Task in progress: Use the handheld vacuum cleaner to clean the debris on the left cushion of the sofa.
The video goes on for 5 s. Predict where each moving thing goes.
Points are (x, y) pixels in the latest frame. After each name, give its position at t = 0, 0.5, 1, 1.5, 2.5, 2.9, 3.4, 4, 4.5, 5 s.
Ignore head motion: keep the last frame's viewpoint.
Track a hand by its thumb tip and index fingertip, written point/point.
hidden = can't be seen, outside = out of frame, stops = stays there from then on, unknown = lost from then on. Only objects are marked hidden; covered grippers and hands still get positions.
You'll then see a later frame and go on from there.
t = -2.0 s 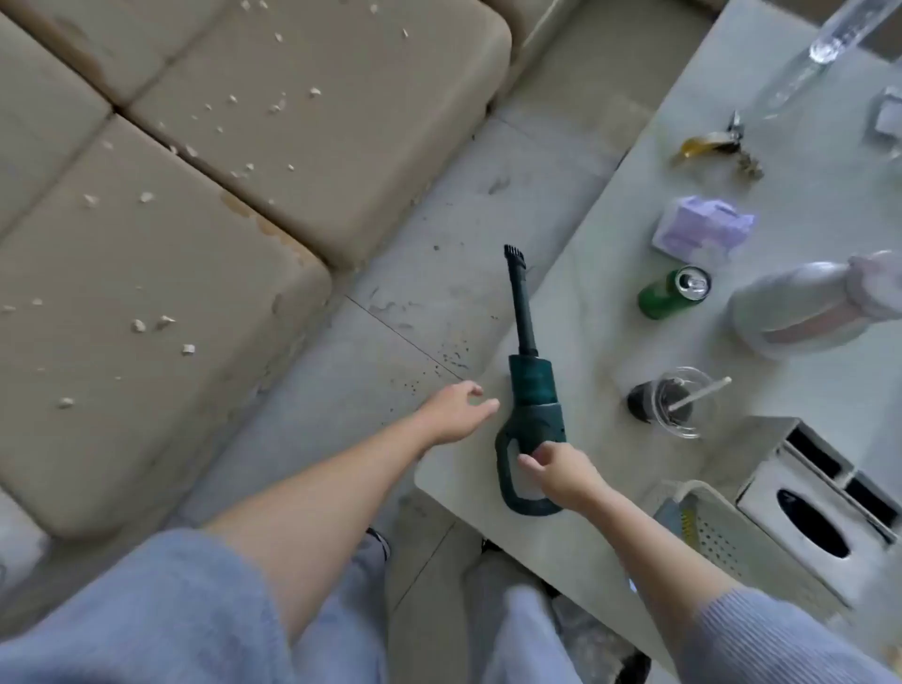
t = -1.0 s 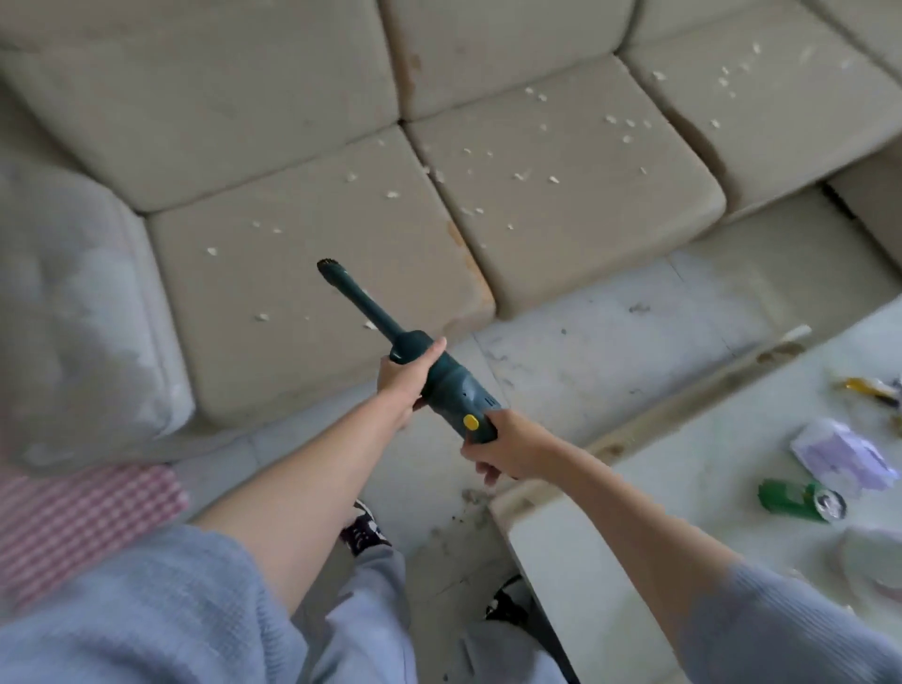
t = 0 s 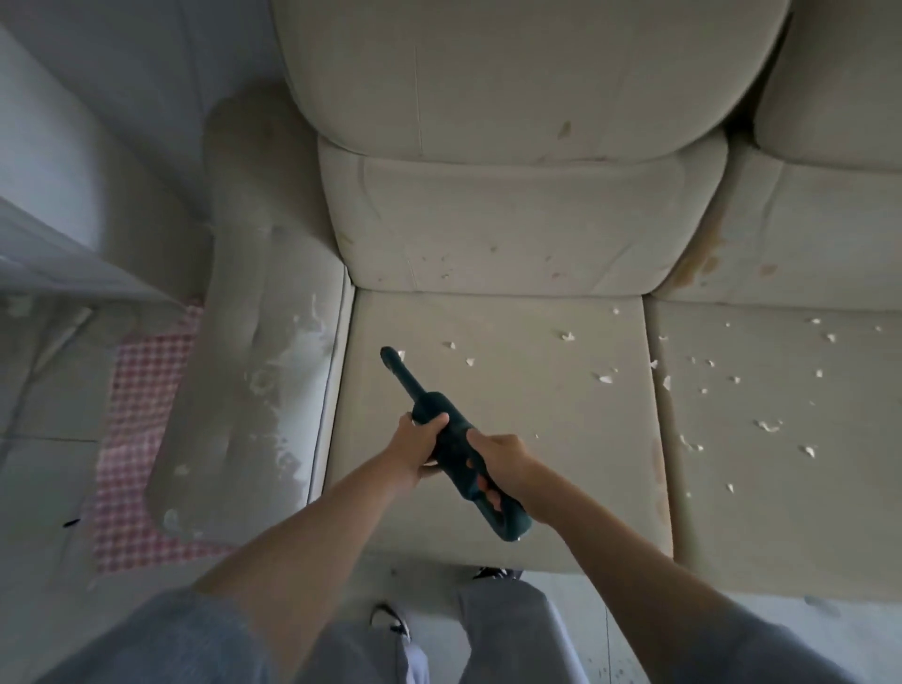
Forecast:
dark green handheld vacuum cleaner: (451, 439) (449, 404) (451, 411) (504, 409) (500, 454) (512, 483) (505, 524) (574, 546) (583, 565) (631, 569)
left hand: (447, 418)/(433, 416) (446, 390)/(442, 394) (448, 400)/(440, 400) (500, 392)/(487, 387) (486, 435)/(476, 450) (498, 462)/(492, 477) (490, 497)/(477, 489) (557, 516)/(540, 507) (564, 547)/(549, 527) (610, 542)/(594, 521)
right hand: (473, 434)/(471, 467) (464, 393)/(465, 418) (462, 407)/(465, 433) (518, 405)/(519, 434) (524, 448)/(535, 475) (539, 478)/(552, 509) (529, 541)/(547, 556) (603, 554)/(624, 577) (619, 584)/(638, 603) (668, 590)/(689, 615)

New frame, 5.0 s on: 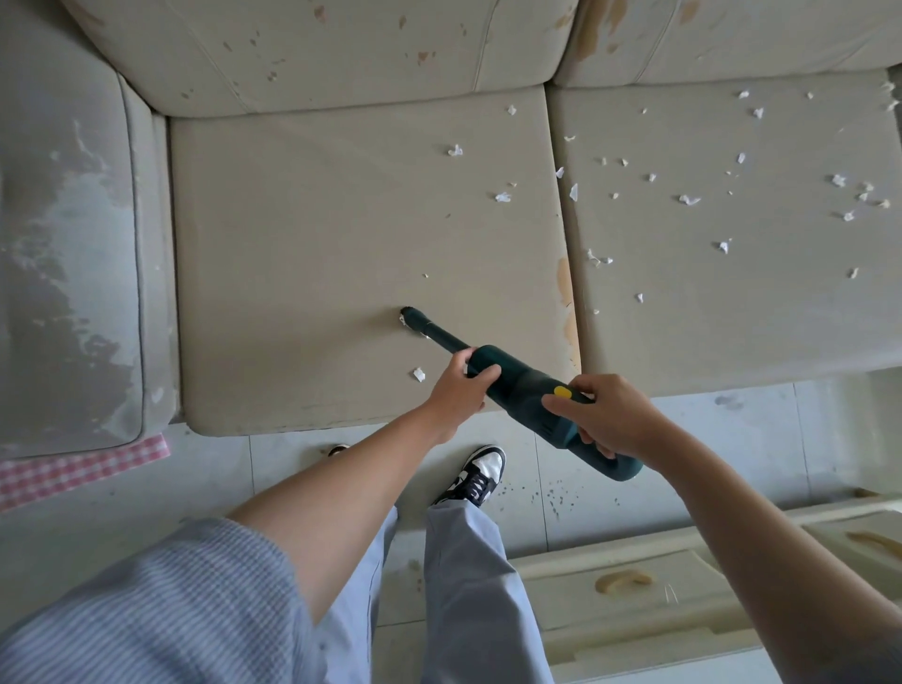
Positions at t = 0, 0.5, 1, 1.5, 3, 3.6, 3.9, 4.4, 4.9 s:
dark green handheld vacuum cleaner: (514, 386) (546, 404) (541, 432) (541, 431) (552, 408) (533, 339) (558, 278) (576, 272) (577, 244)
left hand: (497, 366)/(485, 350) (520, 378)/(514, 390) (513, 410)/(511, 421) (509, 414)/(510, 423) (521, 390)/(515, 402) (512, 317)/(511, 328) (543, 253)/(535, 264) (561, 252)/(553, 263) (554, 232)/(556, 242)
right hand: (546, 396)/(568, 417) (585, 411)/(608, 433) (582, 438)/(605, 458) (582, 434)/(606, 448) (599, 410)/(616, 424) (575, 343)/(587, 372) (596, 285)/(601, 320) (612, 279)/(619, 311) (616, 253)/(629, 279)

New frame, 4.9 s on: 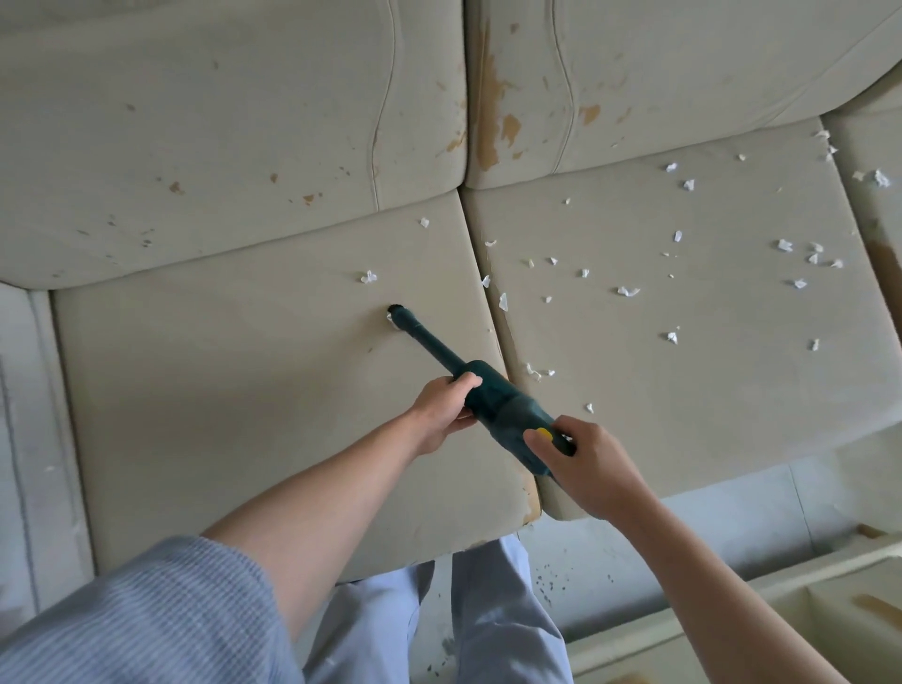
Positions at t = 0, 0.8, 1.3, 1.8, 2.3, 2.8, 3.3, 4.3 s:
dark green handheld vacuum cleaner: (498, 403) (448, 367) (509, 350) (505, 312) (469, 363) (490, 379) (445, 373) (442, 393)
left hand: (475, 379)/(481, 385) (423, 338)/(429, 350) (488, 323)/(493, 332) (486, 283)/(488, 295) (441, 340)/(449, 349) (468, 354)/(477, 361) (417, 355)/(434, 355) (428, 355)/(434, 372)
right hand: (534, 432)/(553, 460) (473, 376)/(495, 407) (536, 364)/(552, 398) (529, 323)/(542, 357) (490, 398)/(514, 410) (516, 411)/(538, 429) (463, 409)/(498, 428) (468, 406)/(484, 415)

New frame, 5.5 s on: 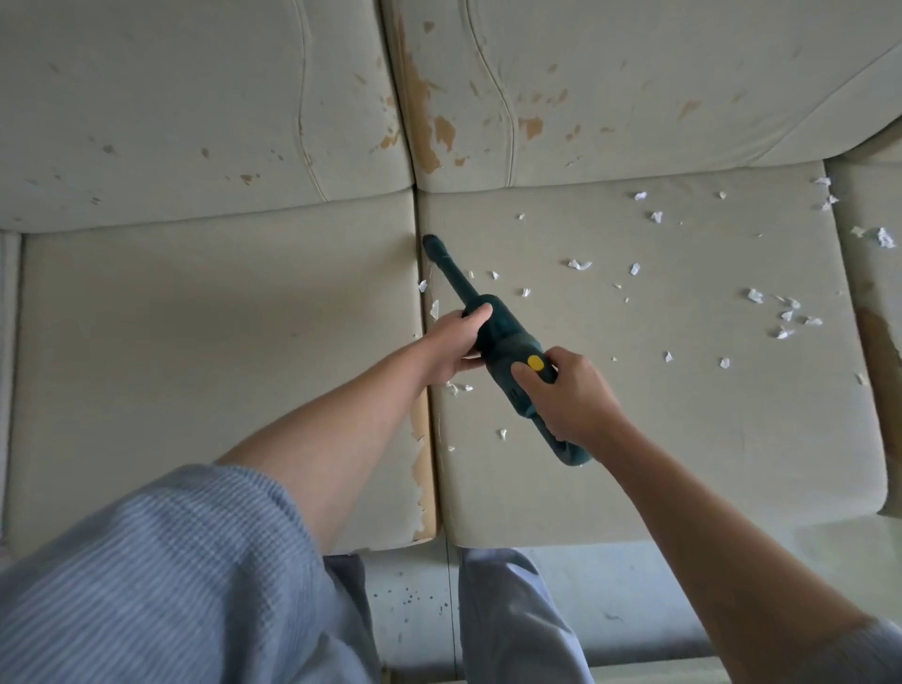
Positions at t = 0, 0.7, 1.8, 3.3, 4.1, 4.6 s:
dark green handheld vacuum cleaner: (503, 343) (540, 395) (531, 413) (609, 420) (579, 484) (630, 504)
left hand: (489, 306)/(493, 319) (513, 361)/(519, 378) (504, 383)/(504, 395) (590, 373)/(580, 395) (540, 446)/(544, 458) (590, 459)/(593, 470)
right hand: (522, 366)/(537, 386) (572, 414)/(593, 432) (573, 431)/(600, 447) (648, 451)/(665, 480) (620, 517)/(656, 539) (674, 542)/(707, 566)

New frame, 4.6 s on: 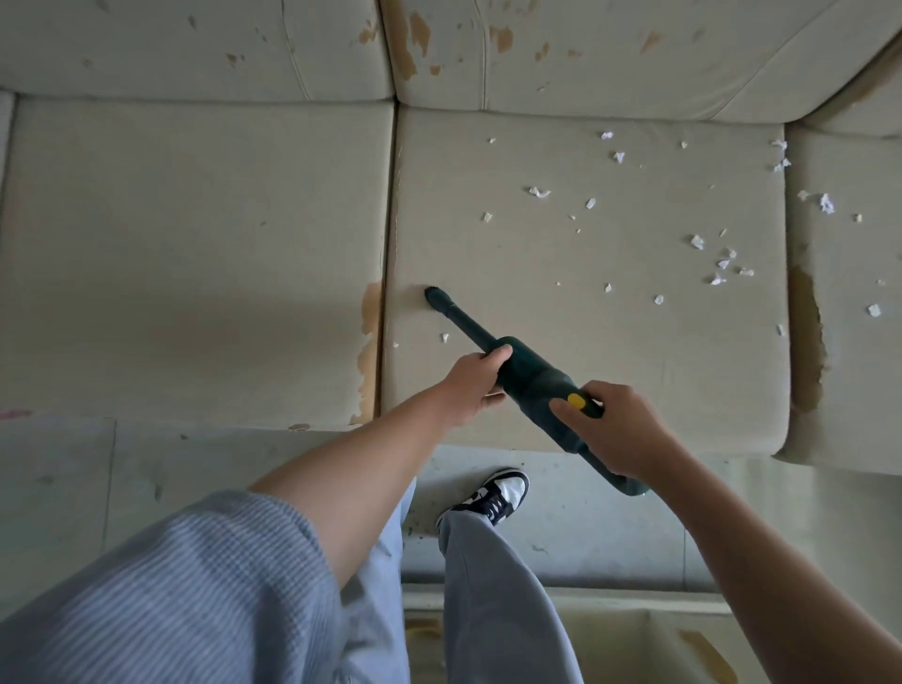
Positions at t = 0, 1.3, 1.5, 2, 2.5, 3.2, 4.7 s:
dark green handheld vacuum cleaner: (531, 381) (519, 419) (571, 411) (570, 301) (561, 218) (622, 264) (719, 311)
left hand: (507, 346)/(512, 362) (493, 395)/(492, 404) (543, 380)/(538, 385) (554, 272)/(554, 288) (550, 191)/(547, 208) (602, 240)/(602, 258) (680, 297)/(680, 309)
right hand: (556, 401)/(580, 424) (555, 426)/(584, 446) (609, 423)/(633, 448) (596, 317)/(613, 346) (584, 232)/(593, 257) (653, 276)/(662, 299) (791, 323)/(813, 333)

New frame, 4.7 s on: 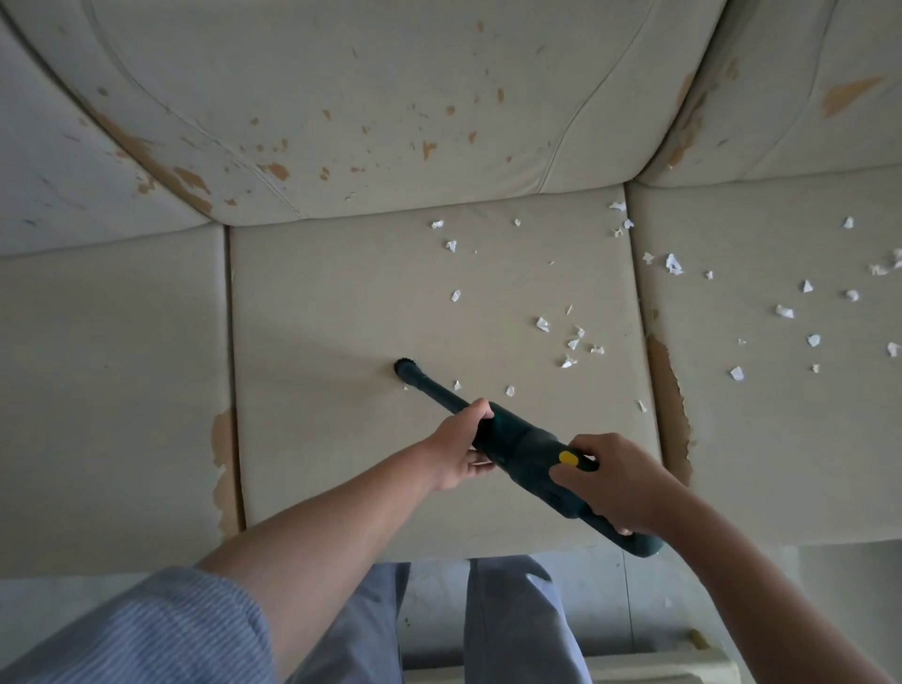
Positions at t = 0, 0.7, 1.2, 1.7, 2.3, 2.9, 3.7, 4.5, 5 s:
dark green handheld vacuum cleaner: (513, 444) (533, 346) (512, 318) (577, 335) (520, 354) (555, 428) (598, 524) (671, 493) (707, 511)
left hand: (492, 417)/(497, 427) (518, 309)/(522, 320) (493, 283)/(500, 293) (568, 296)/(563, 309) (500, 318)/(504, 331) (532, 388)/(538, 402) (577, 473)/(579, 483) (656, 437)/(646, 447) (670, 459)/(668, 470)
right hand: (561, 471)/(577, 487) (559, 374)/(570, 393) (537, 340)/(548, 360) (603, 370)/(608, 392) (551, 376)/(564, 397) (593, 453)/(603, 475) (649, 580)/(665, 608) (716, 547)/(734, 587) (773, 558)/(789, 582)

